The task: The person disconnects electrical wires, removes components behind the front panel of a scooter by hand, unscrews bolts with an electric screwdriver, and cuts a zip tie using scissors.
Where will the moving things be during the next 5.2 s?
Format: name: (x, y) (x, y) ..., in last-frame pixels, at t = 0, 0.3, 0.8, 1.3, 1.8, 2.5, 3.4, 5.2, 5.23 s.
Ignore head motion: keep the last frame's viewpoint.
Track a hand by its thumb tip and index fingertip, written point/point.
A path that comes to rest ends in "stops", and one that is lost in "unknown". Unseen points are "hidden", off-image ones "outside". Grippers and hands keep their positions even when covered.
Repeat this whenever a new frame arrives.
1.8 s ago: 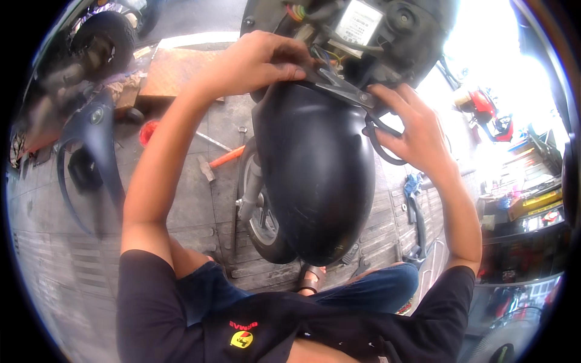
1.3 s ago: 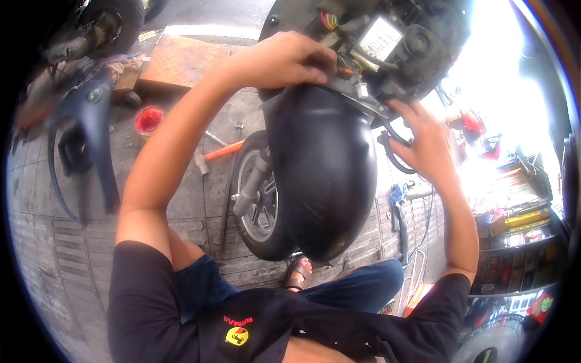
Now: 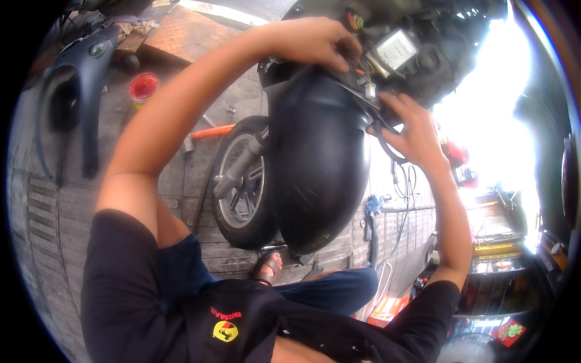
large black scissors: (370, 106) (369, 105) (365, 101) (361, 99) (356, 95) (360, 99) (376, 131) (300, 164) (301, 164)
scooter front wheel with black fender: (313, 163) (313, 163) (313, 163) (313, 163) (313, 163) (313, 163) (313, 163) (186, 117) (187, 117)
black rubber flap: (334, 76) (333, 76) (335, 76) (336, 74) (335, 73) (339, 72) (412, 115) stops
left hand: (343, 66)/(346, 60) (344, 67)/(347, 62) (347, 71)/(352, 66) (349, 71)/(356, 66) (352, 72)/(359, 70) (354, 57)/(361, 55) (327, 104)/(333, 80) (172, 159)/(172, 145) (172, 160)/(171, 147)
right hand: (373, 129)/(383, 95) (370, 126)/(381, 94) (364, 121)/(376, 92) (357, 117)/(374, 94) (350, 113)/(374, 97) (356, 121)/(371, 99) (372, 146)/(360, 130) (297, 195)/(291, 166) (297, 195)/(292, 166)

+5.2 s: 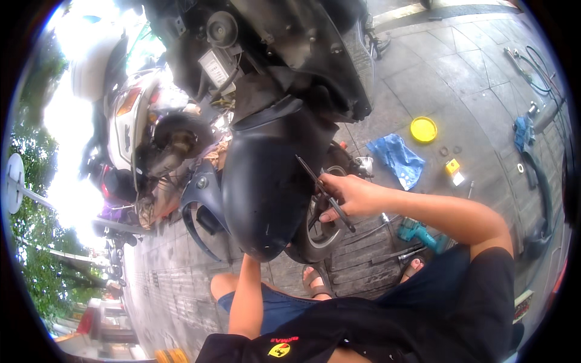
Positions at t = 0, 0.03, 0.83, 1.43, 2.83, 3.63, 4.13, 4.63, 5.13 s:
large black scissors: (322, 189) (323, 188) (334, 178) (351, 130) (318, 81) (320, 53) (291, 69) (268, 58) (270, 60)
scooter front wheel with black fender: (268, 191) (268, 190) (277, 182) stops
black rubber flap: (259, 95) (259, 95) (268, 90) (265, 79) (274, 94) (274, 81) (258, 93) stops
left hand: (271, 223)/(268, 214) (271, 224)/(268, 215) (258, 95)/(249, 68) (257, 103)/(248, 86) (272, 105)/(264, 100) (268, 81)/(263, 80) (260, 98)/(253, 89) (265, 93)/(265, 88) (264, 96)/(260, 88)
right hand: (323, 221)/(323, 192) (323, 221)/(324, 192) (339, 203)/(333, 172) (355, 146)/(345, 139) (302, 81)/(333, 105) (298, 43)/(341, 72) (261, 61)/(315, 83) (241, 66)/(284, 83) (239, 60)/(304, 74)

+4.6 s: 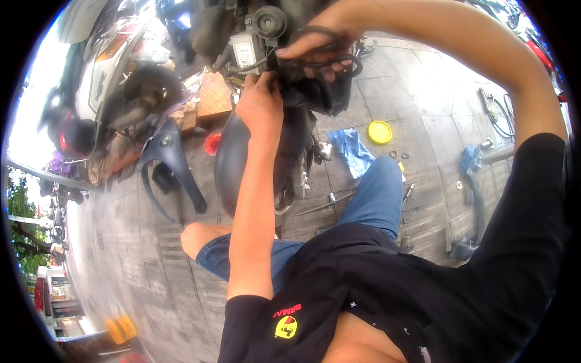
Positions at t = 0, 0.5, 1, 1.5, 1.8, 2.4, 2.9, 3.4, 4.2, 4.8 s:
large black scissors: (298, 62) (301, 65) (301, 67) (297, 71) (300, 75) (301, 81) (308, 80) (301, 76) (302, 81) (334, 76)
black rubber flap: (281, 83) (281, 87) (280, 88) (281, 90) (283, 92) (286, 97) (286, 96) (287, 98) (286, 101) (286, 78)
left hand: (273, 80)/(274, 76) (272, 82)/(270, 75) (271, 83)/(271, 77) (271, 85)/(271, 79) (269, 91)/(271, 82) (278, 103)/(277, 92) (278, 114)/(281, 102) (285, 122)/(286, 110) (286, 123)/(287, 113) (286, 84)/(275, 73)
right hand: (276, 61)/(301, 83) (281, 59)/(319, 82) (282, 62)/(318, 85) (283, 62)/(319, 80) (282, 66)/(318, 82) (282, 80)/(318, 92) (295, 79)/(331, 94) (287, 84)/(341, 85) (293, 86)/(334, 90) (323, 66)/(342, 91)

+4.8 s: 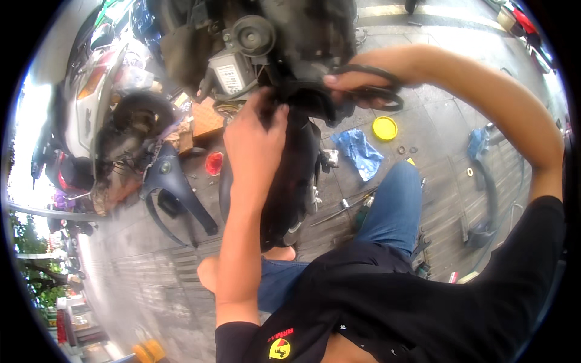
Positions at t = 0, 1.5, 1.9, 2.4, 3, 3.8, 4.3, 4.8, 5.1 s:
large black scissors: (340, 89) (314, 97) (307, 88) (311, 89) (292, 87) (292, 84) (296, 87) stops
black rubber flap: (283, 98) (268, 97) (271, 99) (279, 103) (283, 101) (281, 109) (279, 111) stops
left hand: (284, 106)/(269, 93) (264, 103)/(255, 102) (264, 106)/(256, 99) (275, 105)/(270, 103) (278, 107)/(275, 106) (272, 112)/(270, 107) (270, 113)/(267, 107) stops
right hand: (326, 81)/(349, 104) (297, 94)/(303, 100) (298, 88)/(312, 97) (297, 89)/(340, 97) (270, 92)/(320, 93) (269, 106)/(312, 96) (277, 106)/(315, 99) (278, 103)/(319, 100) (276, 104)/(317, 104)

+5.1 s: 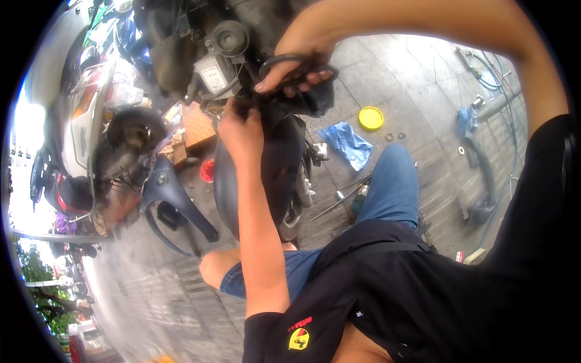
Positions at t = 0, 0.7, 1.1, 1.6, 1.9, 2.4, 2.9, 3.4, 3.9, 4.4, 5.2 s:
large black scissors: (276, 83) (279, 83) (276, 82) (292, 88) (287, 124) (282, 123) (284, 120) (282, 125) (284, 125) (287, 126) (293, 119)
black rubber flap: (260, 106) (260, 106) (260, 109) (258, 102) (252, 102) (247, 102) (245, 101) (242, 97) (240, 102) (237, 103) (241, 99)
left hand: (252, 106)/(248, 102) (250, 106)/(245, 102) (251, 109)/(249, 106) (250, 103)/(245, 101) (245, 103)/(241, 104) (242, 104)/(239, 103) (241, 105)/(237, 102) (249, 98)/(234, 98) (246, 99)/(237, 99) (245, 100)/(233, 104) (247, 98)/(233, 107)
right hand: (257, 96)/(297, 93) (259, 90)/(297, 93) (259, 95)/(298, 98) (271, 81)/(303, 103) (289, 102)/(283, 142) (289, 96)/(274, 133) (291, 93)/(274, 130) (284, 102)/(276, 131) (289, 100)/(278, 130) (287, 100)/(279, 131) (286, 102)/(288, 130)

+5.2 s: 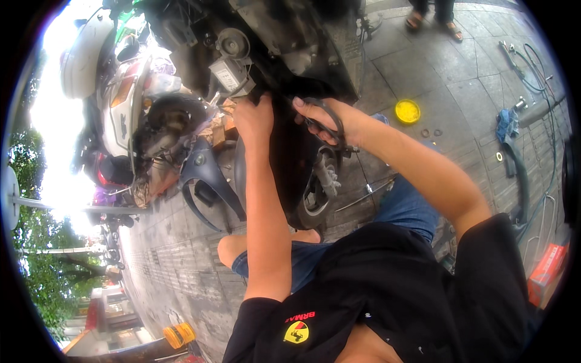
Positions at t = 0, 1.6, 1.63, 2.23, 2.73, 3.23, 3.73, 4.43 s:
large black scissors: (305, 115) (300, 109) (300, 109) (322, 107) (440, 143) hidden hidden (432, 139)
black rubber flap: (261, 93) (260, 93) (260, 93) (254, 104) (266, 103) (278, 93) (281, 92) (289, 108)
left hand: (265, 93)/(254, 101) (265, 91)/(256, 100) (265, 92)/(256, 101) (260, 108)/(255, 107) (270, 110)/(263, 99) (275, 98)/(271, 88) (278, 96)/(276, 92) (291, 126)/(280, 109)
right hand: (295, 99)/(303, 125) (285, 92)/(297, 113) (286, 92)/(297, 113) (327, 113)/(333, 114) (437, 131)/(440, 122) (278, 76)/(273, 63) (279, 76)/(277, 70) (304, 103)/(303, 88)

